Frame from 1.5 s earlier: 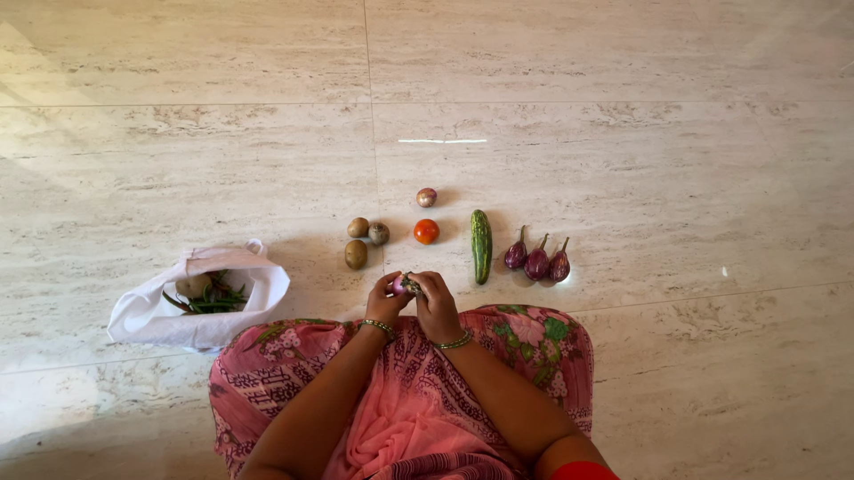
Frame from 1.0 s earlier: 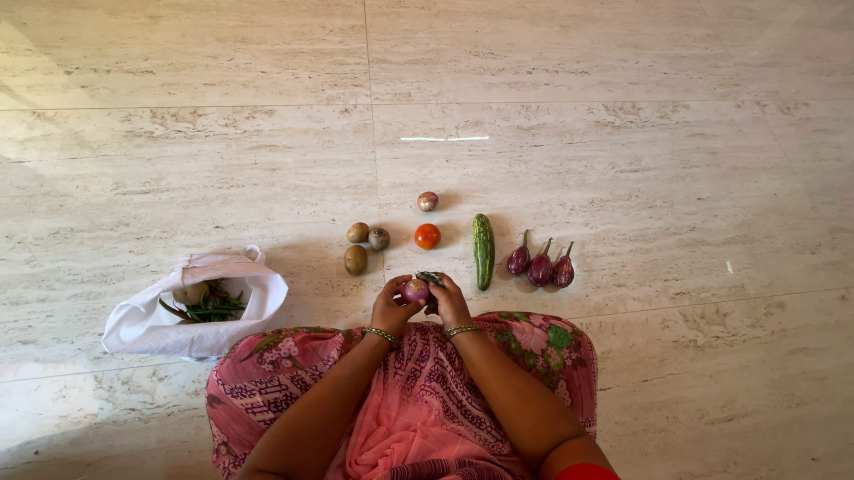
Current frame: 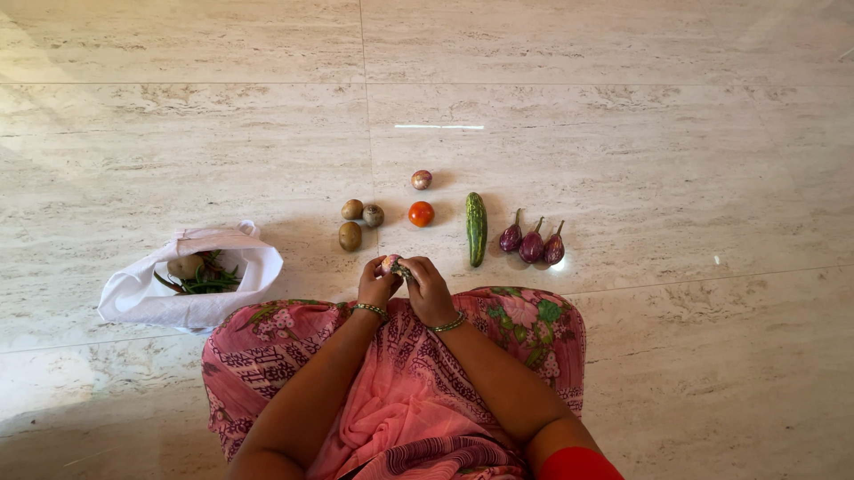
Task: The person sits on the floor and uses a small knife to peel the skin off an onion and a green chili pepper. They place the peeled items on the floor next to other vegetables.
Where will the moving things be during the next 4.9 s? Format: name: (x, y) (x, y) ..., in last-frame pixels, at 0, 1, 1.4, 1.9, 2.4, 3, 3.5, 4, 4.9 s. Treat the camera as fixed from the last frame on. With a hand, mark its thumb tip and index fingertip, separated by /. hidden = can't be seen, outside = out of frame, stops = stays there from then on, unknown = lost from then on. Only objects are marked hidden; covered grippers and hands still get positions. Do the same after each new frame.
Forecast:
purple onion: (391, 265) (408, 268) (409, 269) (393, 264) (400, 269) (407, 270) (398, 264) (391, 262) (401, 266)
small dark patterned cloth: (403, 271) (421, 257) (420, 256) (400, 268) (406, 265) (418, 257) (414, 259) (400, 268) (416, 260)
left hand: (395, 272)/(386, 257) (413, 278)/(397, 258) (409, 278)/(399, 259) (397, 272)/(385, 256) (408, 280)/(393, 260) (410, 279)/(400, 262) (397, 266)/(389, 253) (393, 273)/(383, 255) (398, 267)/(392, 257)
right hand: (412, 277)/(401, 259) (421, 259)/(413, 255) (421, 258)/(414, 255) (409, 274)/(400, 257) (413, 272)/(405, 257) (419, 260)/(413, 252) (414, 262)/(409, 250) (409, 275)/(400, 257) (416, 263)/(410, 255)

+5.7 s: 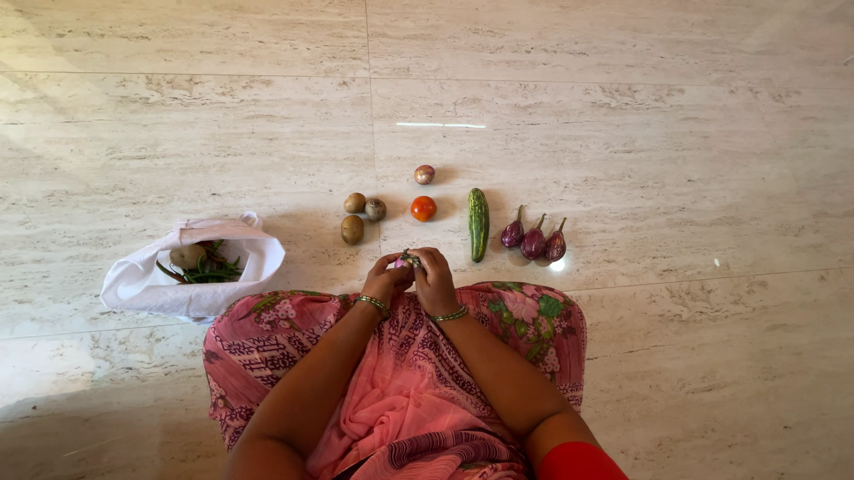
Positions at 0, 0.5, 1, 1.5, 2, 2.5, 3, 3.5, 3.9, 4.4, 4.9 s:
purple onion: (402, 265) (402, 263) (394, 261) (395, 264) (396, 269) (397, 267) (401, 266) (407, 268) (393, 260) (407, 264) (386, 254)
left hand: (405, 264)/(402, 255) (395, 262)/(394, 255) (389, 257)/(391, 256) (386, 260)/(390, 256) (389, 263)/(395, 257) (395, 264)/(393, 257) (402, 266)/(401, 258) (406, 270)/(400, 258) (395, 260)/(393, 253) (407, 269)/(400, 256) (383, 254)/(379, 248)

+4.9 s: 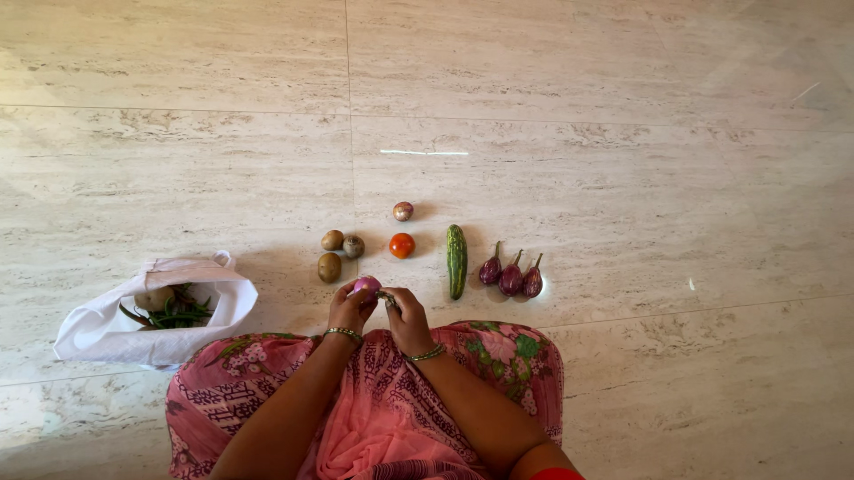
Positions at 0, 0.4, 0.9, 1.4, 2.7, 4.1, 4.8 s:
purple onion: (367, 288) (380, 300) (385, 301) (372, 294) (390, 303) (393, 304) (375, 297)
small dark patterned cloth: (388, 299) (396, 293) (400, 296) (397, 304) (406, 298) (408, 297) (387, 300)
left hand: (365, 288)/(361, 282) (381, 302)/(375, 291) (393, 310)/(378, 288) (383, 297)/(363, 283) (399, 313)/(384, 289) (403, 315)/(387, 287) (386, 306)/(369, 287)
right hand: (387, 302)/(383, 289) (396, 298)/(392, 286) (402, 298)/(394, 294) (398, 308)/(392, 295) (405, 297)/(398, 292) (410, 297)/(402, 293) (395, 306)/(386, 290)

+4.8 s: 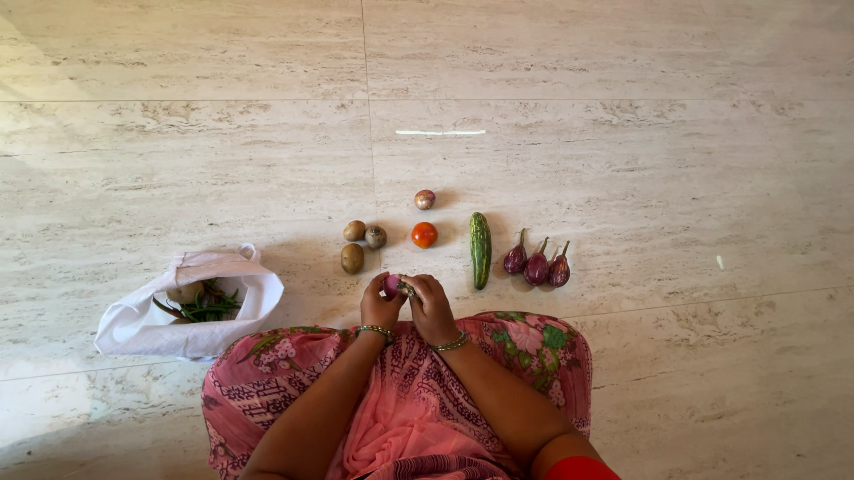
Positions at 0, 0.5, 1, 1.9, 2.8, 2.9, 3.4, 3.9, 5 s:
purple onion: (394, 284) (417, 291) (407, 288) (398, 285) (404, 286) (402, 285) (398, 281) (410, 287) (399, 288)
small dark patterned cloth: (406, 288) (428, 280) (422, 280) (411, 288) (418, 280) (414, 281) (413, 285) (424, 278) (411, 283)
left hand: (405, 293)/(387, 273) (422, 308)/(416, 274) (412, 297)/(397, 274) (409, 295)/(393, 273) (414, 300)/(400, 273) (411, 298)/(396, 273) (407, 293)/(389, 270) (415, 302)/(404, 274) (410, 298)/(398, 273)
right hand: (414, 294)/(404, 278) (430, 279)/(421, 276) (421, 283)/(415, 275) (414, 293)/(409, 277) (420, 285)/(415, 271) (418, 287)/(413, 272) (416, 289)/(410, 274) (425, 278)/(416, 272) (417, 288)/(407, 275)

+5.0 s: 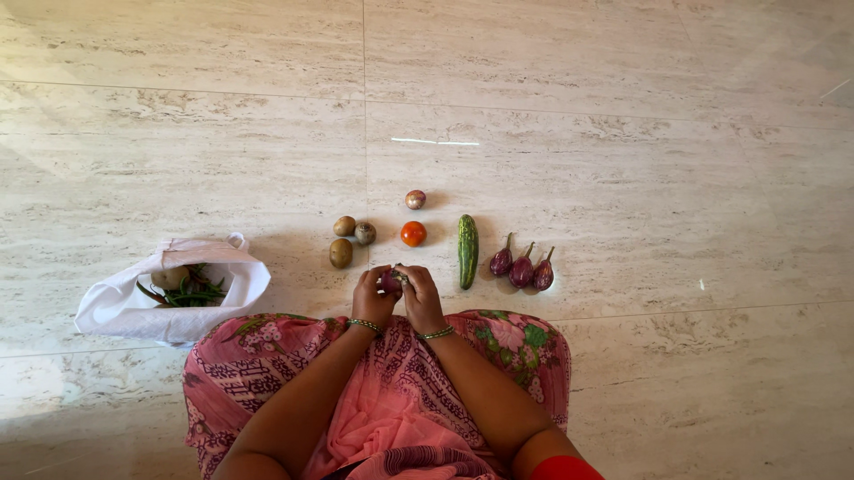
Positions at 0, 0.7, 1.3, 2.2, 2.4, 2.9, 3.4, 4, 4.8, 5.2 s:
purple onion: (388, 281) (388, 276) (393, 275) (396, 272) (390, 273) (397, 279) (403, 273) (446, 193) (431, 187) (435, 187)
small dark patterned cloth: (400, 276) (405, 279) (411, 275) (412, 271) (407, 272) (415, 277) (419, 277) (455, 197) (438, 192) (469, 190)
left hand: (398, 291)/(388, 266) (395, 287)/(383, 261) (399, 287)/(387, 260) (402, 288)/(391, 262) (400, 289)/(389, 262) (402, 296)/(398, 266) (406, 294)/(398, 260) (396, 286)/(388, 272) (397, 284)/(391, 273) (389, 273)/(385, 265)
right hand: (406, 281)/(397, 268) (408, 279)/(402, 267) (416, 272)/(408, 267) (416, 269)/(407, 263) (410, 275)/(405, 265) (419, 273)/(411, 269) (401, 282)/(406, 261) (439, 201)/(451, 189) (430, 185)/(437, 179) (466, 188)/(466, 183)

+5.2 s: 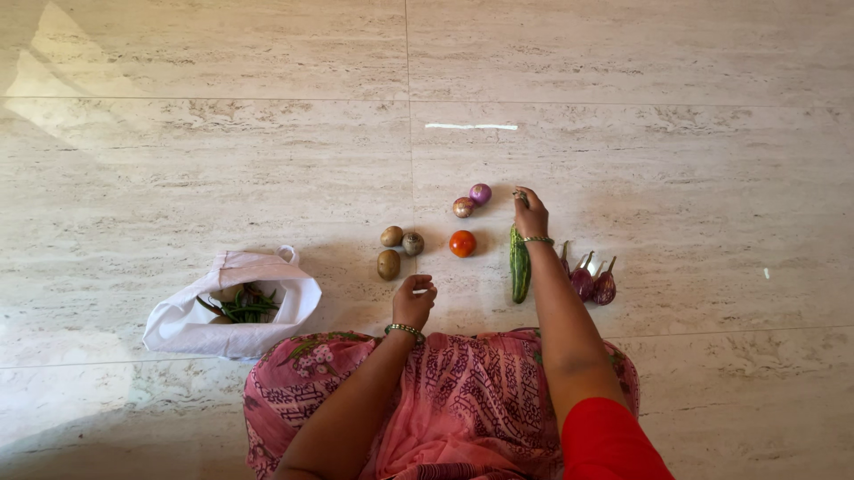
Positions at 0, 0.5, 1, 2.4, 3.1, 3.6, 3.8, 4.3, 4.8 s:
small dark patterned cloth: (520, 196) (553, 264) (504, 289) (502, 284) (473, 313) (478, 302) (483, 296) (483, 293) (479, 299)
left hand: (434, 289)/(429, 279) (286, 288)/(277, 288) (280, 320)/(266, 292) (291, 277)/(272, 259) (435, 298)/(445, 292) (446, 312)/(445, 308) (449, 312)/(448, 306) (448, 320)/(452, 316) (441, 313)/(442, 309)
right hand: (516, 194)/(516, 188) (544, 265)/(540, 252) (496, 293)/(494, 277) (497, 288)/(496, 270) (459, 317)/(462, 306) (467, 304)/(467, 298) (474, 299)/(476, 288) (474, 294)/(480, 288) (473, 305)/(480, 297)

